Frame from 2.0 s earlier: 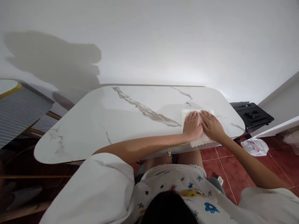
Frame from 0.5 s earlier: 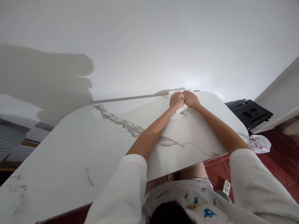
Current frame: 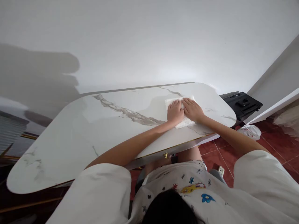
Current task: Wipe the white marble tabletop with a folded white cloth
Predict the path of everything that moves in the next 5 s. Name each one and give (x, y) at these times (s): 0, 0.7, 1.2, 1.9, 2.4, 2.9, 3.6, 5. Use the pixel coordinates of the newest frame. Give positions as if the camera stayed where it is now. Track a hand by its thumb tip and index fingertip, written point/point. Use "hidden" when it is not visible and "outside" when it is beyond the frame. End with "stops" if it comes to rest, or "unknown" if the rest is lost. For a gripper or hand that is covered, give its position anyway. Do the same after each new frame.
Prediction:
folded white cloth: (181, 111) (201, 118) (188, 95) (183, 87) (186, 98) (204, 120) (202, 100) (201, 90)
left hand: (180, 108)/(182, 101) (201, 114)/(199, 105) (189, 91)/(189, 87) (185, 84)/(186, 82) (188, 95)/(187, 90) (205, 117)/(203, 108) (205, 96)/(203, 91) (205, 87)/(202, 83)
right hand: (184, 107)/(181, 101) (203, 112)/(198, 104) (191, 91)/(187, 87) (186, 83)/(183, 81) (188, 94)/(186, 90) (206, 116)/(202, 107) (204, 95)/(200, 90) (204, 85)/(200, 83)

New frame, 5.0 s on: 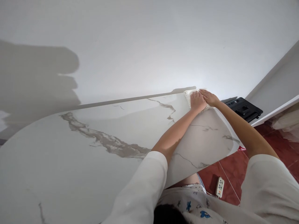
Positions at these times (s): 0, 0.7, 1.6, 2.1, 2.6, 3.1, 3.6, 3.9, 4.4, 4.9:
folded white cloth: (198, 100) (219, 120) (141, 161) outside outside (48, 125) (46, 131) (20, 162) outside (58, 172)
left hand: (203, 97)/(199, 92) (224, 118)/(219, 110) (138, 163)/(142, 143) outside outside/(5, 153) (31, 120)/(53, 111) (28, 130)/(51, 117) outside/(23, 143) outside (37, 174)/(59, 150)
right hand: (201, 95)/(197, 91) (223, 115)/(217, 109) (142, 156)/(141, 139) outside outside (37, 120)/(51, 112) (35, 129)/(50, 115) outside/(20, 141) outside (42, 174)/(54, 150)

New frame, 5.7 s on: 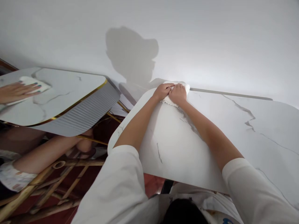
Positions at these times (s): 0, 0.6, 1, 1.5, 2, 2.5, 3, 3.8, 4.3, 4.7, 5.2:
folded white cloth: (174, 93) (169, 107) (153, 137) (173, 152) (187, 114) (188, 95) (187, 95) (171, 137) (195, 148) (200, 118) (199, 96)
left hand: (170, 89)/(176, 86) (165, 101)/(170, 96) (150, 131)/(157, 120) (170, 148)/(176, 133) (185, 110)/(190, 105) (186, 91)/(190, 90) (186, 91)/(191, 90) (169, 134)/(172, 122) (193, 143)/(195, 130) (198, 114)/(201, 108) (197, 93)/(201, 90)
right hand: (172, 90)/(176, 85) (166, 103)/(171, 95) (151, 134)/(157, 119) (172, 152)/(173, 133) (188, 112)/(187, 103) (188, 92)/(188, 87) (189, 92)/(189, 87) (170, 137)/(173, 121) (197, 147)/(195, 129) (200, 116)/(199, 106) (199, 94)/(199, 89)

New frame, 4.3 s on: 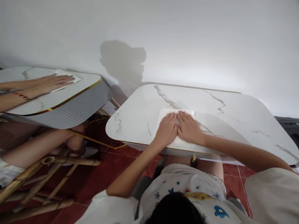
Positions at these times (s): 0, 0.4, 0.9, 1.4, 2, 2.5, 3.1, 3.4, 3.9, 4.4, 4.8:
folded white cloth: (177, 128) (183, 107) (183, 91) (184, 93) (177, 117) (193, 132) (194, 108) (194, 96) (194, 97) (193, 121) (202, 136)
left hand: (175, 123)/(177, 115) (181, 104)/(184, 99) (182, 88)/(185, 87) (182, 90)/(186, 88) (175, 114)/(180, 107) (192, 128)/(194, 117) (195, 106)/(196, 101) (193, 93)/(195, 94) (193, 93)/(197, 92) (193, 118)/(195, 112) (201, 133)/(203, 123)
right hand: (178, 125)/(177, 114) (183, 105)/(182, 98) (183, 90)/(184, 86) (184, 91)/(185, 86) (177, 116)/(178, 107) (195, 130)/(192, 118) (196, 107)/(194, 100) (195, 95)/(193, 92) (196, 94)/(196, 90) (195, 119)/(195, 110) (206, 135)/(204, 124)

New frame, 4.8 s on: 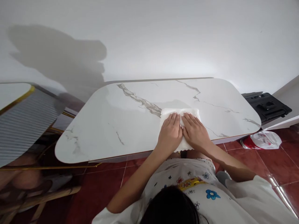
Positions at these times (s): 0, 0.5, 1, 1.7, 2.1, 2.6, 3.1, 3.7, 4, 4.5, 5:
folded white cloth: (181, 129) (188, 103) (181, 84) (182, 108) (194, 130) (200, 107) (196, 87) (196, 88) (195, 101) (210, 124) (221, 104)
left hand: (180, 126)/(181, 115) (187, 100)/(188, 95) (180, 81)/(181, 81) (181, 106)/(182, 98) (192, 130)/(192, 115) (200, 104)/(199, 96) (196, 84)/(196, 81) (196, 86)/(196, 82) (195, 98)/(195, 92) (211, 122)/(210, 111) (225, 102)/(221, 95)
right hand: (185, 126)/(181, 116) (190, 100)/(186, 96) (182, 81)/(180, 78) (183, 107)/(182, 98) (197, 129)/(192, 117) (203, 105)/(199, 97) (198, 84)/(194, 81) (198, 86)/(196, 82) (197, 99)/(195, 92) (214, 122)/(207, 111) (226, 101)/(220, 95)

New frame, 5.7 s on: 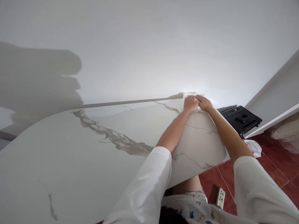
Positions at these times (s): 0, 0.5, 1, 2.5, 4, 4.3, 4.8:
folded white cloth: (194, 103) (193, 108) (199, 132) (199, 101) (101, 126) (71, 121) (29, 138)
left hand: (196, 100)/(196, 98) (195, 108)/(194, 103) (202, 131)/(199, 121) (202, 100)/(202, 97) (97, 128)/(104, 118) (66, 122)/(77, 114) (22, 141)/(38, 126)
right hand: (198, 100)/(194, 96) (197, 107)/(193, 102) (203, 130)/(198, 121) (203, 99)/(201, 96) (101, 124)/(100, 119) (70, 119)/(72, 113) (22, 136)/(31, 127)

